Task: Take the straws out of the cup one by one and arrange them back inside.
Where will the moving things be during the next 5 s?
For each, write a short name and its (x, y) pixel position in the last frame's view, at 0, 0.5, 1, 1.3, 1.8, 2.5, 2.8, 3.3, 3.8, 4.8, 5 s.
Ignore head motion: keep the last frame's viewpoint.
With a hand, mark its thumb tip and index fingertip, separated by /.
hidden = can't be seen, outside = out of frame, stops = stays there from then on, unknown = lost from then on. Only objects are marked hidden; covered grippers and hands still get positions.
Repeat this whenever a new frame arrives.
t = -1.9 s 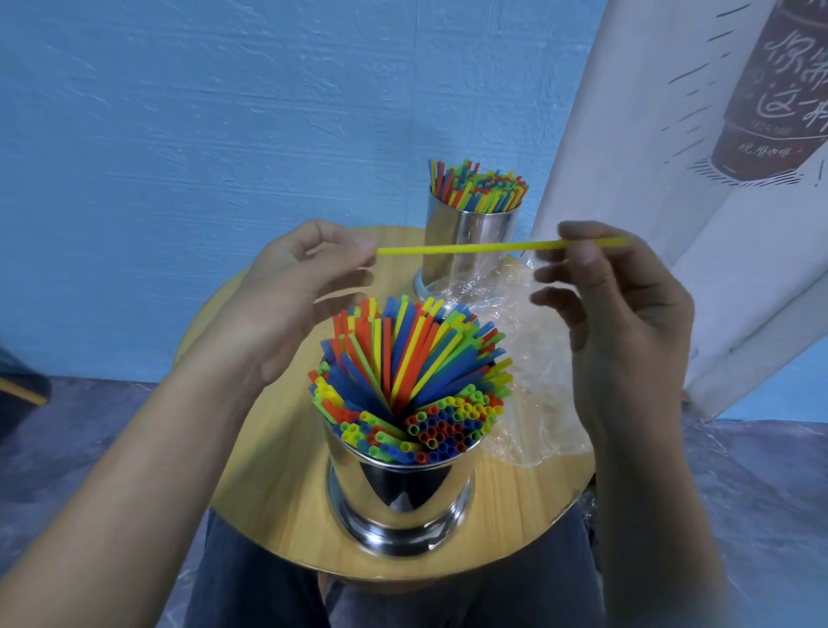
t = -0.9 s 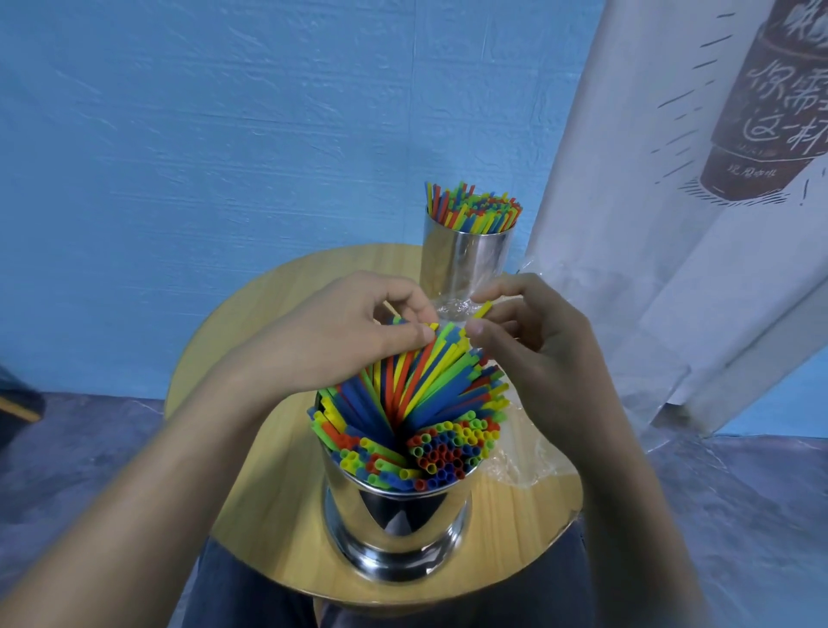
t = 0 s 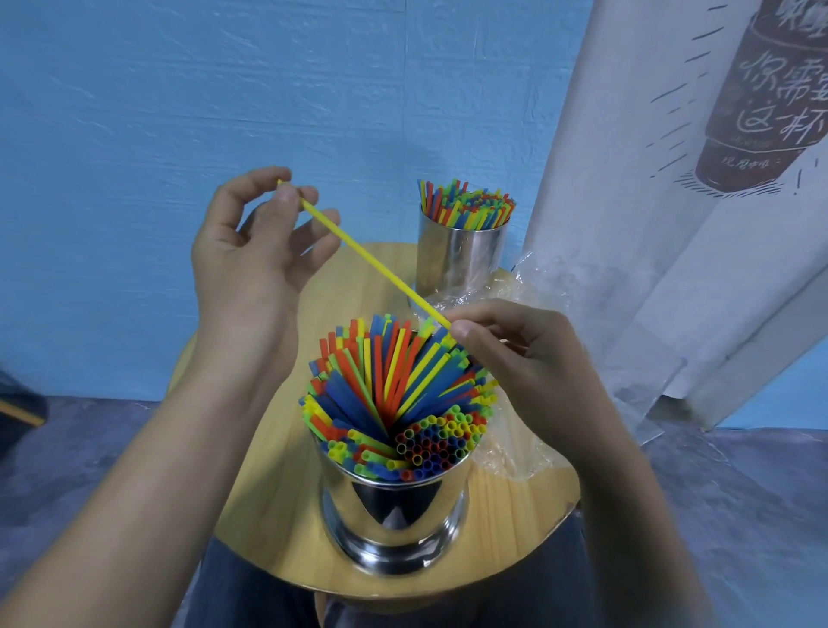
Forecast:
yellow straw: (367, 256) (508, 276) (519, 308) (472, 310) (422, 338) hidden hidden hidden hidden hidden hidden
blue straw: hidden hidden hidden hidden hidden hidden hidden (436, 316) (369, 247) (500, 287) (526, 295)
left hand: (288, 193)/(288, 182) (395, 278)/(388, 280) (423, 340)/(430, 335) (409, 333)/(410, 331) (405, 349)/(414, 331) (414, 345)/(411, 334) (415, 343)/(412, 334) (447, 325)/(440, 327) (338, 207)/(343, 212) (416, 326)/(421, 326) (413, 314)/(423, 304)
right hand: (459, 322)/(438, 330) (566, 267)/(546, 268) (562, 268)/(548, 290) (480, 296)/(484, 286) (445, 309)/(428, 312) (448, 319)/(419, 342) (446, 321)/(424, 329) (443, 306)/(442, 309) (453, 318)/(436, 307) unknown

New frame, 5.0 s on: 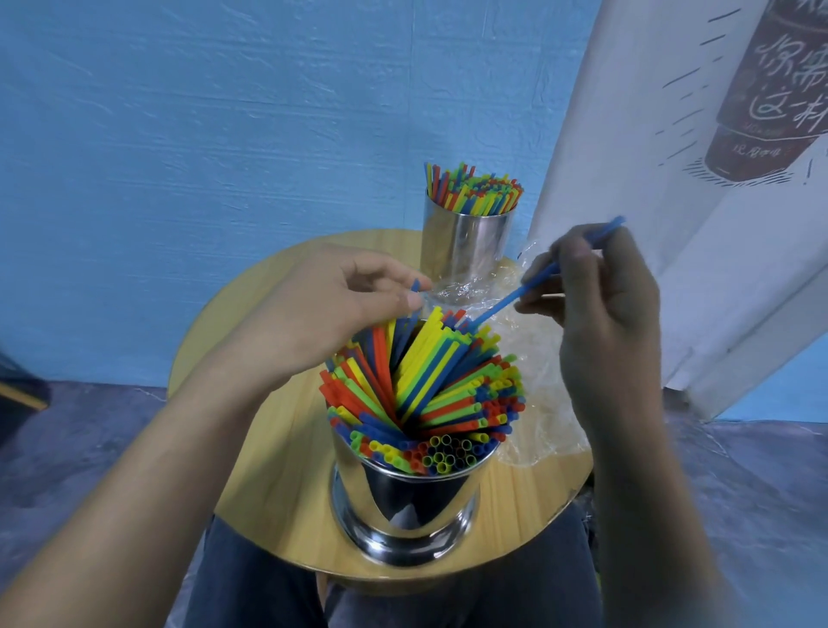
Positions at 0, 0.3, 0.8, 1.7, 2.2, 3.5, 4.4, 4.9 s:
blue straw: (537, 278) (485, 292) hidden hidden hidden hidden hidden hidden
blue straw: (408, 321) (402, 309) (353, 239) (501, 260) (521, 271) hidden hidden hidden
red straw: hidden hidden hidden hidden hidden (396, 282) (390, 248) (516, 265)
left hand: (421, 298)/(431, 287) (415, 274)/(429, 256) (301, 161)/(295, 144) (391, 268)/(388, 267) (406, 332)/(410, 320) (403, 229)/(415, 212) (299, 208)/(296, 207) (431, 297)/(443, 287)
right hand: (575, 242)/(554, 259) (478, 281)/(510, 252) (461, 304)/(448, 304) (573, 239)/(554, 240) (598, 229)/(579, 238) (453, 306)/(441, 315) (468, 292)/(464, 277) (553, 250)/(520, 254)

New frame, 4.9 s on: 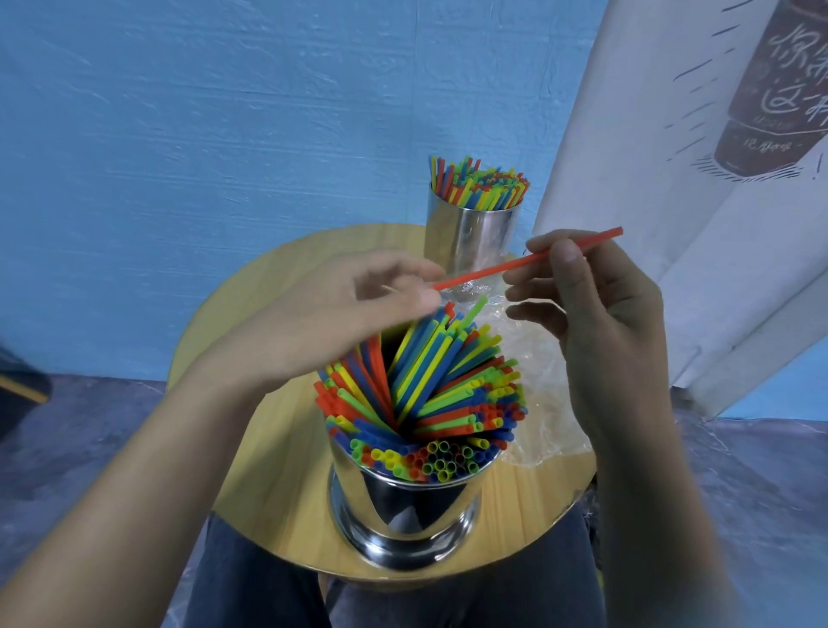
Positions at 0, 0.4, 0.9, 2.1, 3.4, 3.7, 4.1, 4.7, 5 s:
red straw: (524, 262) (534, 271) (464, 287) hidden hidden hidden hidden hidden hidden
red straw: hidden hidden hidden hidden (403, 270) (344, 219) (381, 244) (549, 273) (478, 304)
left hand: (436, 295)/(449, 284) (435, 333)/(450, 306) (433, 329)/(444, 306) (424, 336)/(426, 328) (419, 233)/(417, 224) (315, 165)/(310, 132) (305, 206)/(295, 201) (412, 320)/(423, 313) (414, 310)/(428, 300)
right hand: (564, 246)/(529, 251) (587, 238)/(552, 260) (491, 269)/(488, 251) (458, 312)/(435, 332) (478, 285)/(446, 299) (470, 300)/(446, 315) (480, 287)/(459, 296) (628, 230)/(604, 238) (518, 257)/(504, 273)

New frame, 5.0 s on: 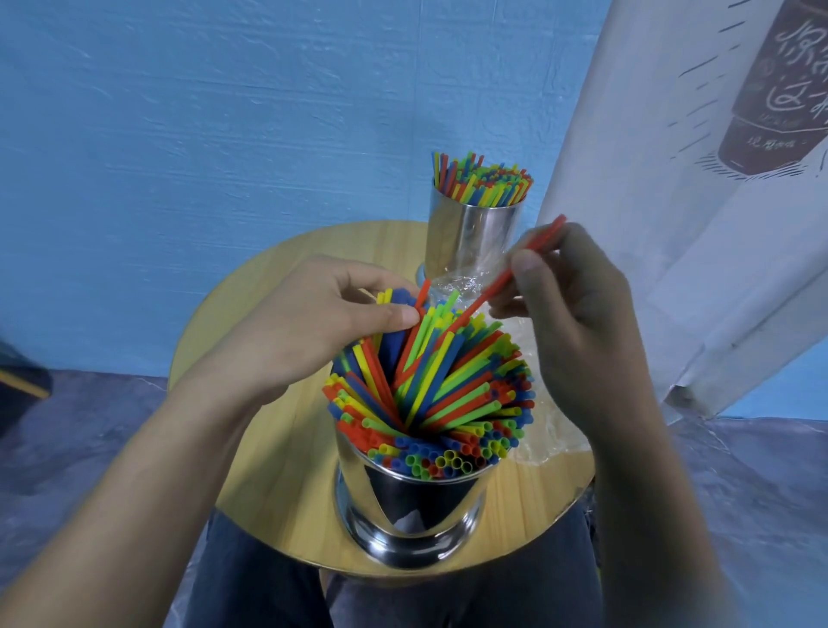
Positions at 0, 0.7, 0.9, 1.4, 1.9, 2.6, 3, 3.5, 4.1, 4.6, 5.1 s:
red straw: (481, 300) (441, 333) (439, 335) hidden hidden hidden hidden hidden hidden hidden hidden
small bunch of blue straws: (395, 339) (393, 338) (394, 338) (370, 263) (360, 231) (561, 256) (559, 262) (556, 271) (485, 300) (446, 360) hidden
red straw: (414, 324) (414, 324) (414, 324) (414, 324) (414, 324) (414, 324) (424, 303) (404, 275) (350, 231) (449, 239) (564, 254)
left hand: (418, 307)/(431, 296) (414, 297)/(423, 286) (414, 292)/(429, 283) (358, 176)/(360, 145) (256, 155)/(244, 141) (412, 290)/(417, 262) (427, 314)/(431, 309) (406, 245)/(407, 234) (279, 165)/(264, 158) (336, 205)/(323, 211) (410, 291)/(409, 268)
right hand: (522, 253)/(509, 269) (479, 280)/(459, 282) (472, 284)/(469, 286) (461, 297)/(448, 309) (454, 301)/(446, 282) (633, 227)/(606, 234) unknown

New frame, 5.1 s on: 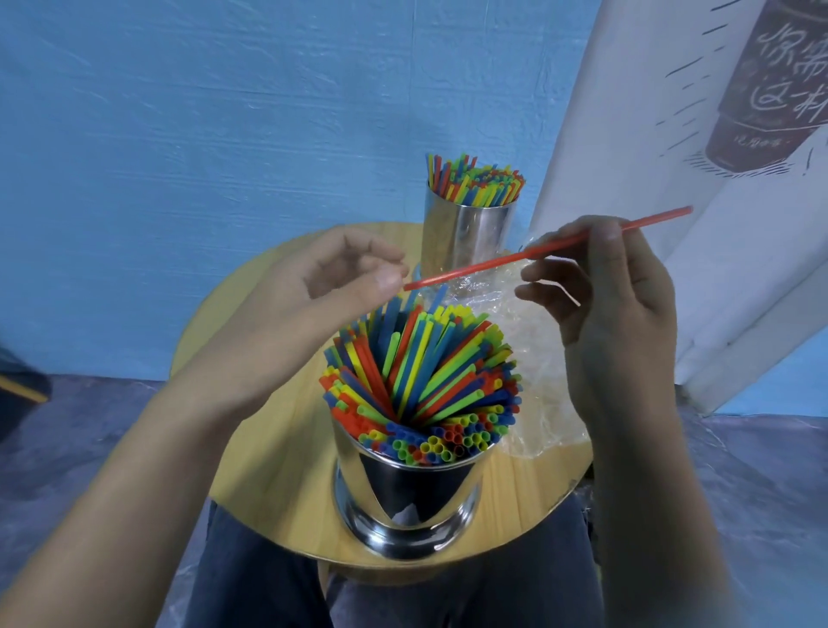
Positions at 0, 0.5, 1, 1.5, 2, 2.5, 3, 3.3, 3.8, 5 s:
red straw: (549, 247) (470, 287) (436, 304) (420, 325) hidden hidden hidden hidden hidden hidden
yellow straw: hidden hidden hidden hidden hidden hidden hidden hidden (421, 354) (376, 222)
left hand: (404, 285)/(403, 265) (402, 317)/(408, 274) (407, 311)/(419, 304) (422, 305)/(411, 309) (434, 332)/(428, 311) (416, 328)/(427, 311) (440, 330)/(431, 318) (434, 320)/(425, 320) (441, 323)/(434, 319) (331, 153)/(336, 154)
right hand: (599, 227)/(550, 242) (473, 268)/(494, 229) (465, 268)/(465, 258) (439, 297)/(435, 295) (453, 289)/(451, 279) (453, 326)/(441, 313) (455, 325)/(445, 325) (450, 316)/(442, 323) (457, 306)/(444, 323) (452, 295)/(434, 284)

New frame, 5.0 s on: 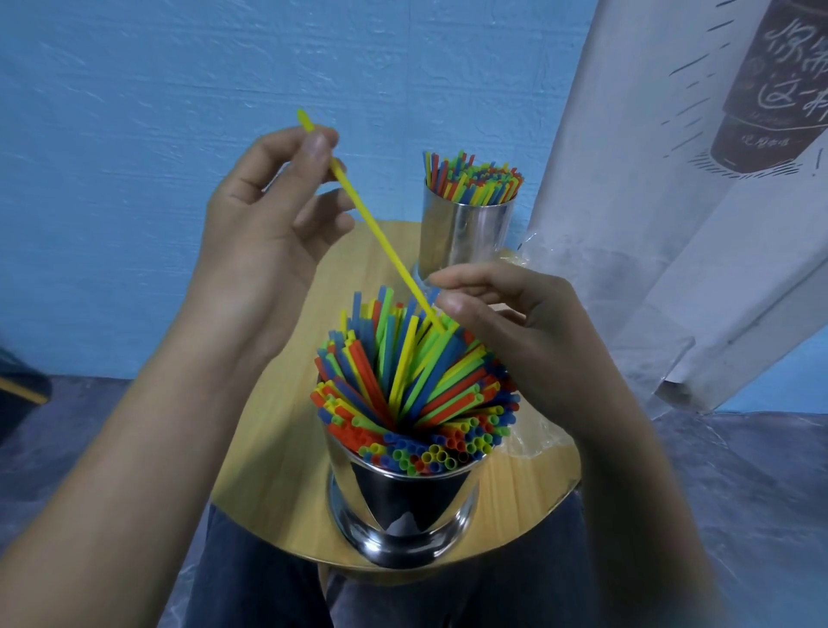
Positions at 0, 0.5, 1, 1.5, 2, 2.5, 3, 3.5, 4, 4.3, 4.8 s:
yellow straw: (370, 221) (478, 227) (543, 268) (449, 312) hidden hidden hidden hidden hidden hidden hidden
yellow straw: hidden hidden (405, 358) (372, 284) (379, 212) (533, 246) (522, 261) (470, 284) hidden hidden hidden
left hand: (324, 151)/(329, 153) (368, 220)/(363, 233) (439, 341)/(415, 321) (350, 189)/(354, 156) (322, 148)/(306, 131) (416, 269)/(409, 239) (438, 336)/(431, 325) (437, 333)/(422, 323) (450, 322)/(436, 318) (450, 321)/(424, 318) (449, 318)/(437, 322)
right hand: (448, 295)/(429, 284) (553, 239)/(541, 226) (594, 224)/(562, 248) (461, 273)/(479, 267) (444, 297)/(435, 319) (587, 224)/(563, 235) (550, 237)/(523, 249) (472, 274)/(494, 229) (469, 301)/(445, 291) (469, 309)/(446, 325) (467, 309)/(451, 320)

